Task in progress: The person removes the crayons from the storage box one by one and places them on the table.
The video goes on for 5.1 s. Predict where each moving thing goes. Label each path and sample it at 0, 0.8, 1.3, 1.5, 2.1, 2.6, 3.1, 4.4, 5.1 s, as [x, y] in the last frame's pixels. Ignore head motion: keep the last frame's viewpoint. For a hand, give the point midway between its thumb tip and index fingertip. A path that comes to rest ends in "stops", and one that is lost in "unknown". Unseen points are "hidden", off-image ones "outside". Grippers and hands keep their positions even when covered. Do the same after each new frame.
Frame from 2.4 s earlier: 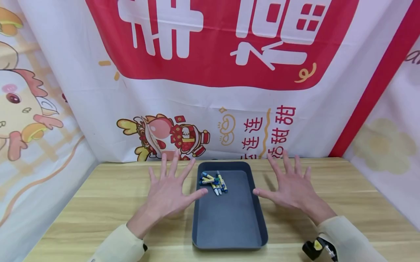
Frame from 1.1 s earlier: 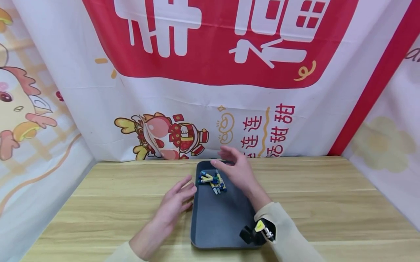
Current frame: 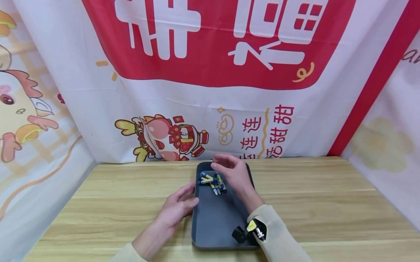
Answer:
light blue crayon with yellow wrapper: [207, 176] [207, 176] [207, 176] [207, 176] [207, 176] [208, 177] [208, 177] [208, 174] [213, 168]
right hand: [211, 159] [208, 168] [211, 170] [210, 171] [209, 175] [206, 176] [205, 178] [206, 174] [210, 168]

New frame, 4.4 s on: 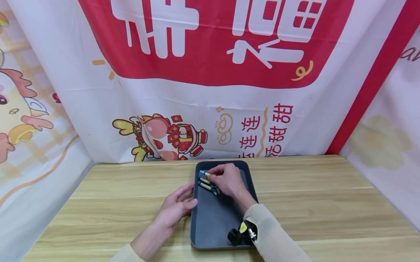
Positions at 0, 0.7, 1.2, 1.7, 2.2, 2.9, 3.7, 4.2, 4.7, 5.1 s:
light blue crayon with yellow wrapper: [207, 174] [212, 168] [213, 165] [226, 159] [239, 158] [253, 161] [261, 170] stops
right hand: [205, 174] [209, 168] [212, 165] [225, 160] [237, 158] [251, 160] [258, 168] [258, 171] stops

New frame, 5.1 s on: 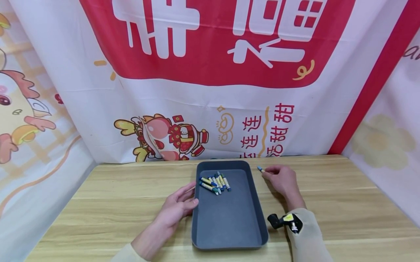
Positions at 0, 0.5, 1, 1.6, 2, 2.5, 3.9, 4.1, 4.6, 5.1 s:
right hand: [261, 172] [260, 166] [252, 159] [236, 158] [222, 160] [207, 164] [207, 172] stops

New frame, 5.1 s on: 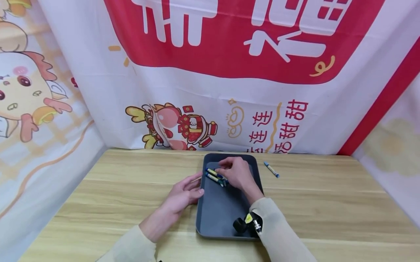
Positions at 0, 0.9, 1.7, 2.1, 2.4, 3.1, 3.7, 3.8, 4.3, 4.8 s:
dark blue crayon with yellow wrapper: [213, 172] [213, 173] [213, 173] [214, 169] [216, 165] [234, 155] [262, 156] [265, 155] [272, 162] [273, 166]
right hand: [214, 166] [212, 171] [211, 173] [213, 169] [215, 166] [234, 156] [261, 156] [264, 156] [270, 162] [272, 166]

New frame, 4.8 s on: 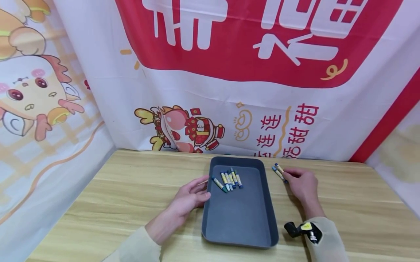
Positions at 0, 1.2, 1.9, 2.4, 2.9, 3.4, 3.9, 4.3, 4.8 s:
right hand: [280, 170] [279, 171] [281, 164] [267, 156] [252, 158] [243, 161] [241, 163] [237, 163] [236, 171]

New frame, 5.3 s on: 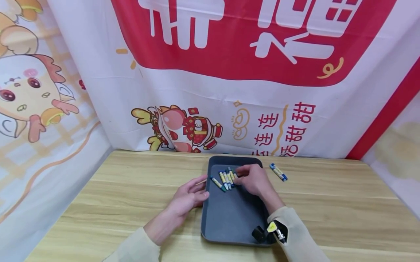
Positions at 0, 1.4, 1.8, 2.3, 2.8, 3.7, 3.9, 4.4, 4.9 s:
gray-green crayon with yellow wrapper: [236, 177] [235, 176] [235, 173] [237, 167] [249, 161] [272, 157] [277, 158] [281, 166] [281, 169]
right hand: [232, 175] [234, 177] [234, 173] [236, 169] [248, 161] [270, 158] [275, 158] [280, 166] [281, 169]

